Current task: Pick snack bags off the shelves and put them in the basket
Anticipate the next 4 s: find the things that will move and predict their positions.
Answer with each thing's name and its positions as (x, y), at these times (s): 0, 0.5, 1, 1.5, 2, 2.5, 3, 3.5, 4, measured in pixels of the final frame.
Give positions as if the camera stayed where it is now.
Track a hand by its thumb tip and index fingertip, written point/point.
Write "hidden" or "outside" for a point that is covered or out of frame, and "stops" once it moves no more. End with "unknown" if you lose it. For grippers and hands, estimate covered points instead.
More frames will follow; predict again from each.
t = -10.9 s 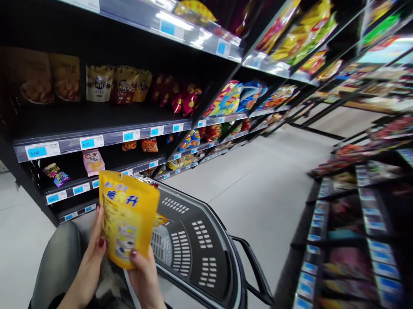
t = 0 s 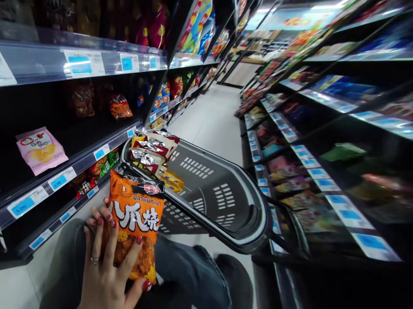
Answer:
orange and black snack bag: (134, 225) (130, 219) (117, 207) (114, 209) (114, 214) (115, 209) (104, 213) (119, 216) (115, 215)
left hand: (135, 269)/(138, 238) (114, 251)/(105, 213) unknown

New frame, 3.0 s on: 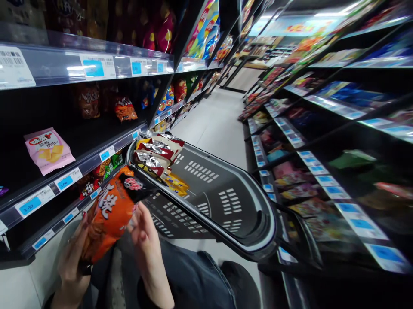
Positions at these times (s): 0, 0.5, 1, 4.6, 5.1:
orange and black snack bag: (111, 215) (126, 218) (122, 217) hidden hidden
left hand: (90, 246)/(86, 228) (100, 254)/(82, 209) (97, 231)/(95, 212) unknown
right hand: (136, 228)/(134, 198) (135, 224)/(134, 207) (132, 216)/(127, 205) (142, 123)/(150, 122) unknown

